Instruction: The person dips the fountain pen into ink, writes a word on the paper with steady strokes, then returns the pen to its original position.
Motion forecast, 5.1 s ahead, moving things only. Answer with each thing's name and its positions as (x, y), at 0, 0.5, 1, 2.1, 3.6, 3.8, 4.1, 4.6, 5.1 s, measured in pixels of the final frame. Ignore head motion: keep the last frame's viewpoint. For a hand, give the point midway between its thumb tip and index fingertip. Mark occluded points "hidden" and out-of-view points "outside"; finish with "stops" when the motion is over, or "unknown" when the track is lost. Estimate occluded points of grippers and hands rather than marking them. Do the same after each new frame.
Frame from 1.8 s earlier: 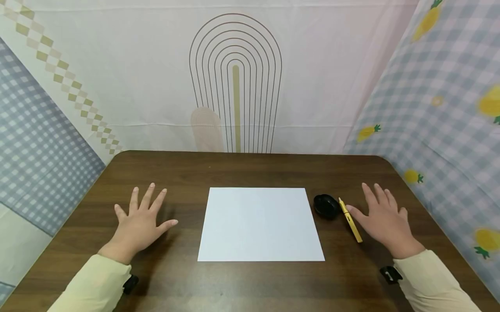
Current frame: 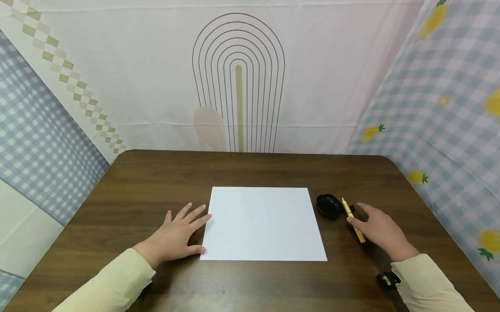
yellow fountain pen: (353, 220) (353, 220) (353, 219) (353, 219) (351, 210) (351, 210) (350, 210) (347, 209) (346, 207)
right hand: (353, 211) (355, 216) (355, 222) (357, 227) (358, 220) (357, 219) (356, 218) (356, 215) (354, 212)

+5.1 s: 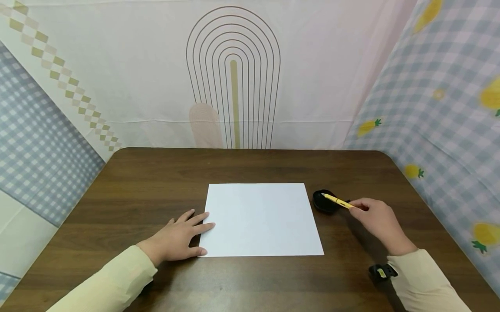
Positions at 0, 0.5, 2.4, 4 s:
right hand: (350, 207) (348, 206) (346, 201) (344, 192)

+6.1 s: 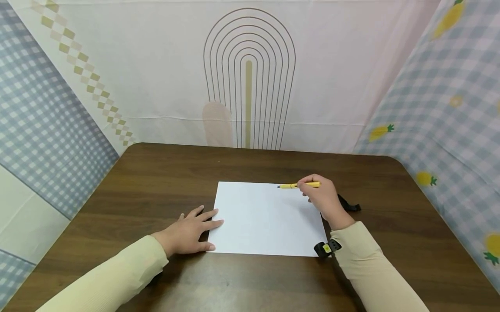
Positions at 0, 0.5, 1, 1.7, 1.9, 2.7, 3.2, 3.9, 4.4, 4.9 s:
yellow fountain pen: (299, 185) (286, 186) (279, 187) (268, 190) (267, 191) (265, 193) (266, 193) (270, 192) (275, 193) (281, 192)
right hand: (300, 184) (287, 184) (280, 186) (269, 189) (267, 190) (267, 191) (268, 192) (272, 192) (277, 192) (284, 192)

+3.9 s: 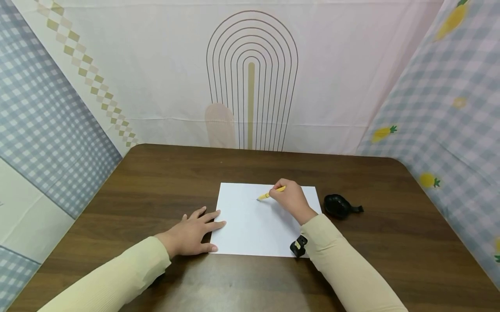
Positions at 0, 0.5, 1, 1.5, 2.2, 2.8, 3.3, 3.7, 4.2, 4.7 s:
yellow fountain pen: (272, 193) (277, 194) (283, 193) (288, 194) (296, 194) (301, 193) (303, 194) (303, 194) (302, 189) (296, 187)
right hand: (274, 193) (279, 193) (286, 193) (292, 192) (300, 193) (303, 192) (305, 193) (306, 193) (304, 187) (299, 185)

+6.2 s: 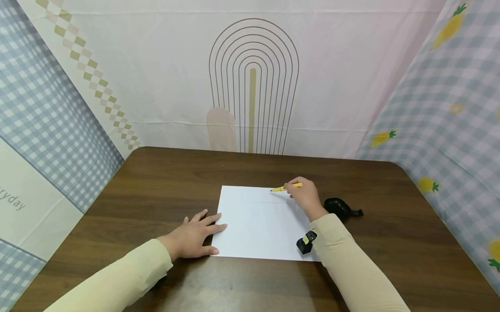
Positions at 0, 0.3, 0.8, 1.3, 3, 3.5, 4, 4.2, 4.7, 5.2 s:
yellow fountain pen: (287, 187) (287, 188) (287, 189) (288, 192) (288, 201) (289, 203) (288, 205) (288, 207) (286, 209) (283, 212)
right hand: (288, 186) (289, 186) (290, 187) (290, 190) (291, 199) (291, 202) (291, 204) (291, 205) (289, 207) (286, 210)

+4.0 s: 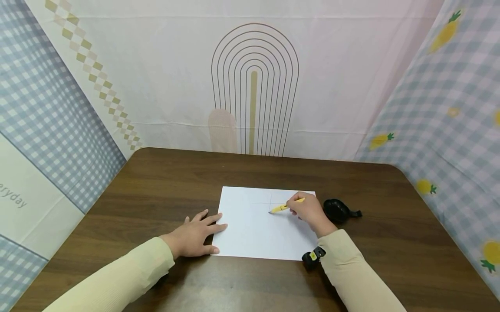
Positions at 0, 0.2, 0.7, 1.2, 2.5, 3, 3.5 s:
yellow fountain pen: (287, 205) (287, 207) (285, 209) (283, 212) (276, 216) (275, 218) (282, 210)
right hand: (290, 204) (290, 206) (288, 207) (286, 210) (279, 215) (278, 215) (285, 207)

